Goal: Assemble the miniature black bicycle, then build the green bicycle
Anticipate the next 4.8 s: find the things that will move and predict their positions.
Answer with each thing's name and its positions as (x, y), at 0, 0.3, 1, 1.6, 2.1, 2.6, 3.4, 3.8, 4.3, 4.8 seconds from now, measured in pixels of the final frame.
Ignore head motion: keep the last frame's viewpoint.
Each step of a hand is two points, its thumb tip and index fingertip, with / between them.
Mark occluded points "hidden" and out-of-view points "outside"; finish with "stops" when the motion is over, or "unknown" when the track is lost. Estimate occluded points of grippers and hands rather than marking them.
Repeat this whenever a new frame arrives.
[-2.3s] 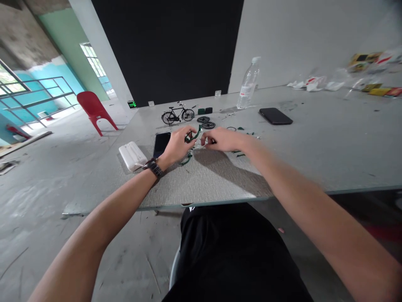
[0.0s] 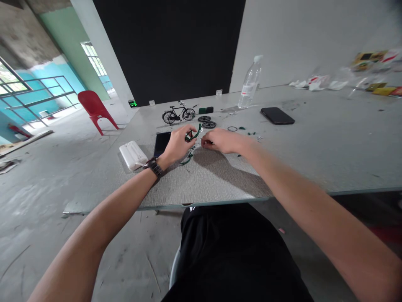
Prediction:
small black screwdriver: (209, 142) (208, 138) (208, 129) (205, 133) (205, 132) (206, 129) (209, 131) (210, 130) (209, 130) (213, 124)
left hand: (195, 138)/(197, 134) (195, 138)/(197, 129) (197, 136)/(195, 126) (199, 139)/(198, 127) (198, 138)/(198, 126) (197, 138)/(197, 127) (193, 130)/(188, 123) (193, 129)/(189, 124) (193, 128)/(192, 126) (192, 132)/(200, 125)
right hand: (202, 149)/(205, 150) (202, 144)/(203, 145) (200, 129)/(197, 131) (196, 133)/(193, 136) (196, 132)/(193, 134) (197, 129)/(194, 132) (198, 131)/(198, 136) (200, 131)/(198, 135) (200, 129)/(198, 133) (204, 124)/(202, 127)

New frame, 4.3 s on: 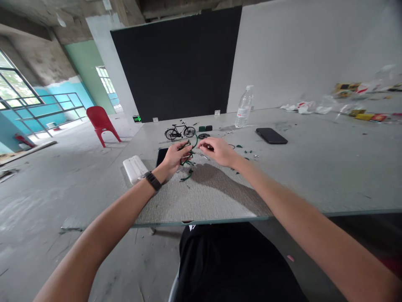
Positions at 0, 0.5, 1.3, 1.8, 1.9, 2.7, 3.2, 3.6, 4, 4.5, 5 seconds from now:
small black screwdriver: (208, 148) (211, 143) (212, 142) (218, 138) (218, 138) (216, 139) stops
left hand: (193, 145)/(192, 143) (192, 151)/(199, 144) (199, 151)/(196, 139) (199, 149)/(198, 142) (198, 147)/(198, 140) (199, 148)/(201, 147) (203, 154)/(201, 148) (200, 152)/(199, 144) (199, 150)/(195, 140) (197, 147)/(191, 140) (195, 148)/(186, 140)
right hand: (199, 147)/(197, 151) (203, 142)/(201, 145) (202, 142)/(204, 146) (210, 135)/(208, 137) (210, 135)/(208, 138) (208, 137)/(205, 139) stops

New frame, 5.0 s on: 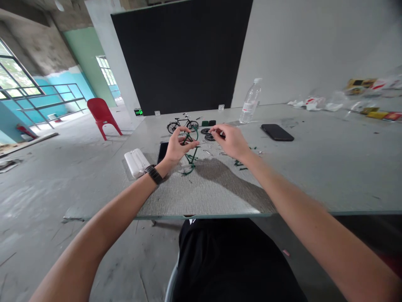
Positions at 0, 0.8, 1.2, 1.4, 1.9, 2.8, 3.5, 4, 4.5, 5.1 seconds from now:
small black screwdriver: (220, 134) (219, 134) (212, 136) (210, 138) (204, 145) (198, 144) (200, 142) stops
right hand: (211, 131)/(209, 134) (210, 132)/(208, 135) (206, 135)/(202, 137) (203, 137)/(200, 139) (197, 144)/(194, 146) (196, 145)/(192, 148) (197, 144)/(194, 145) (196, 141)/(196, 137) (193, 140)/(194, 136) (196, 140)/(190, 137)

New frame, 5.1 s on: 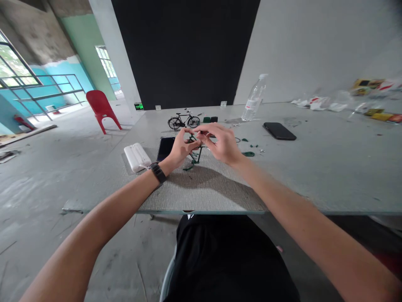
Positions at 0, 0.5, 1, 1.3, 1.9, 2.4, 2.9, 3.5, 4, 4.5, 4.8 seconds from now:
small black screwdriver: (202, 134) (201, 133) (201, 133) (202, 133) (202, 134) (201, 135) (202, 130) (204, 129) (203, 134) (204, 133) (221, 125)
left hand: (202, 139)/(193, 135) (203, 140)/(193, 135) (204, 141)/(194, 135) (204, 140)/(195, 135) (203, 140)/(193, 135) (203, 140)/(194, 135) (207, 143)/(202, 136) (207, 147)/(203, 146) (203, 143)/(201, 139) (203, 139)/(199, 135) (208, 140)/(202, 127)
right hand: (198, 136)/(192, 133) (200, 132)/(192, 128) (197, 134)/(196, 130) (197, 134)/(196, 130) (203, 129)/(192, 125) (198, 134)/(192, 133) (197, 132)/(198, 127) (201, 132)/(200, 127) (195, 138)/(200, 138) (197, 135)/(202, 135) (213, 124)/(209, 124)

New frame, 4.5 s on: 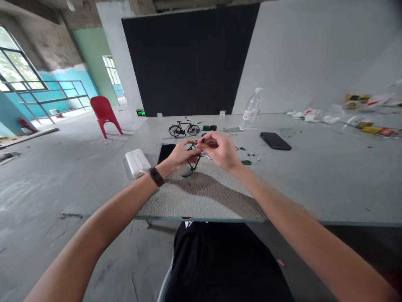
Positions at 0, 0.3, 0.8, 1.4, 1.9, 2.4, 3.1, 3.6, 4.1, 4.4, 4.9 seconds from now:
green miniature bicycle frame: (194, 158) (196, 151) (195, 143) (193, 141) (194, 142) (199, 147) (197, 146) (197, 147) (198, 146) (196, 149) (197, 152)
small black screwdriver: (202, 142) (218, 135) (217, 140) (231, 133) (247, 130) (242, 131) (235, 132) (215, 141) (217, 144) (215, 145) (212, 147)
thin black chain loop: (234, 149) (234, 149) (234, 149) (234, 149) (234, 149) (234, 149) (227, 136) (204, 146) (200, 152) (204, 155) (205, 156)
left hand: (202, 148)/(198, 143) (207, 148)/(201, 136) (206, 149)/(200, 143) (200, 146)/(195, 140) (197, 146)/(194, 140) (201, 151)/(201, 144) (199, 150)/(200, 144) (198, 151)/(199, 145) (197, 151)/(198, 144) (199, 154)/(202, 147) (202, 158)/(204, 146)
right hand: (196, 144)/(201, 143) (211, 134)/(208, 133) (205, 140)/(210, 141) (224, 126)/(217, 132) (237, 128)/(238, 130) (237, 144)/(239, 145) (225, 132)/(228, 136) (205, 140)/(209, 143) (206, 142)/(208, 144) (203, 145)/(205, 148) (201, 148)/(201, 152)

